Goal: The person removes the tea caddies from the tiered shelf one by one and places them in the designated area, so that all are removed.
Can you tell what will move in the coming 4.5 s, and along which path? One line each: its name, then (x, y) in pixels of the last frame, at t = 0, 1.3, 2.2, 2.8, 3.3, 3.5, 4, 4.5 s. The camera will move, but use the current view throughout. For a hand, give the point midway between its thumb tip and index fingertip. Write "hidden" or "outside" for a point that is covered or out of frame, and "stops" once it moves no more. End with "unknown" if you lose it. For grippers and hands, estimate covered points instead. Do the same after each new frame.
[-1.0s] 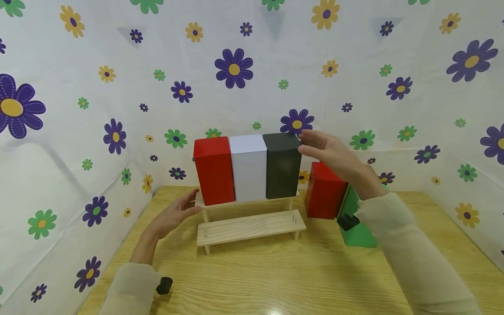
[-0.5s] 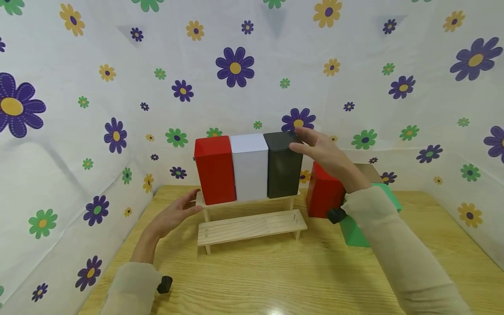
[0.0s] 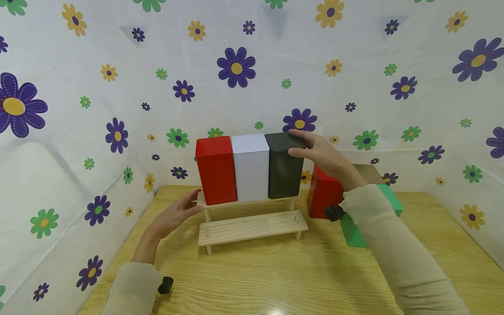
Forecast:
black tea caddy: (285, 165) (325, 180) (345, 197) (341, 205) (341, 208) (341, 209) (338, 212) (338, 212)
right hand: (290, 142) (335, 156) (354, 175) (345, 184) (345, 189) (345, 191) (344, 199) (344, 198)

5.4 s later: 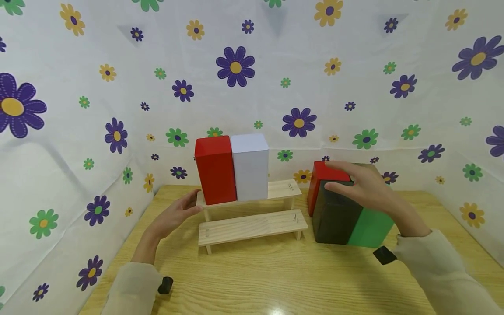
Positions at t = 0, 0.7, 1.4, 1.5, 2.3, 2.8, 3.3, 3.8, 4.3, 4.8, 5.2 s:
white tea caddy: (250, 167) (250, 167) (250, 167) (250, 167) (250, 167) (251, 167) (251, 167) (259, 172) (265, 179) (273, 192) (282, 203)
right hand: (325, 175) (299, 160) (285, 152) (283, 151) (267, 146) (262, 143) (262, 143) (270, 149) (278, 157) (285, 168) (294, 178)

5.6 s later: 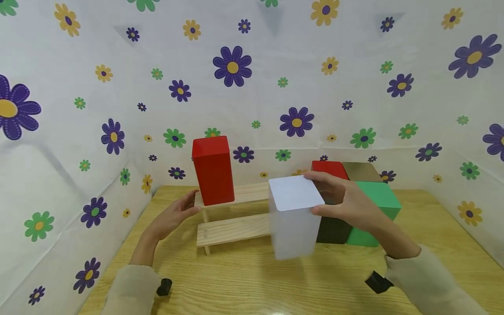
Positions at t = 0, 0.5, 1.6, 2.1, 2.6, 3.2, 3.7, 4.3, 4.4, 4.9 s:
white tea caddy: (295, 216) (317, 226) (379, 235) (394, 237) (389, 237) (386, 241) (378, 242) (375, 241) stops
right hand: (307, 190) (328, 199) (400, 211) (415, 211) (410, 211) (406, 216) (402, 222) (405, 220) (406, 216) (403, 197)

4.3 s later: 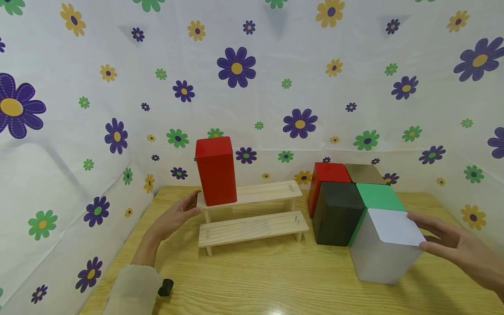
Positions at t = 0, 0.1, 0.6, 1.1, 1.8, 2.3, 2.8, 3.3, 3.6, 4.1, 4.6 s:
white tea caddy: (386, 245) (396, 235) stops
right hand: (408, 223) (409, 219) (407, 200) (381, 196) (346, 192) (319, 191) (289, 186) (267, 172) (257, 165) (241, 155) (231, 147)

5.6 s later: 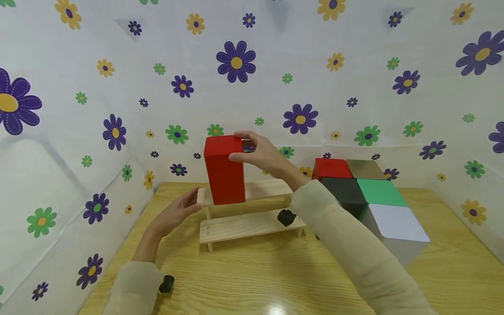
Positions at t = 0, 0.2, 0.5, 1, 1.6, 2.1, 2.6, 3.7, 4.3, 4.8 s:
red tea caddy: (224, 170) (230, 174) (238, 180) (251, 190) (272, 204) (304, 212) (335, 218) (352, 230) (350, 231) (348, 234)
right hand: (235, 146) (239, 150) (248, 157) (260, 167) (282, 180) (315, 186) (349, 194) (364, 206) (357, 209) (357, 217)

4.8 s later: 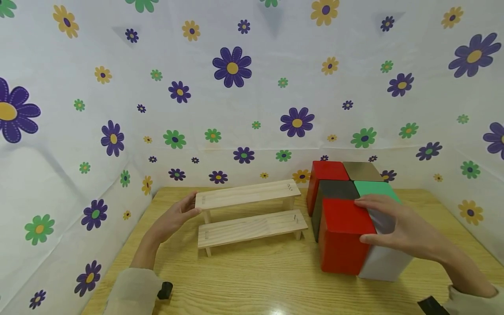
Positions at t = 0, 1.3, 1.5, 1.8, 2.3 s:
right hand: (354, 219) (358, 228) (358, 228) (367, 207) (400, 188)

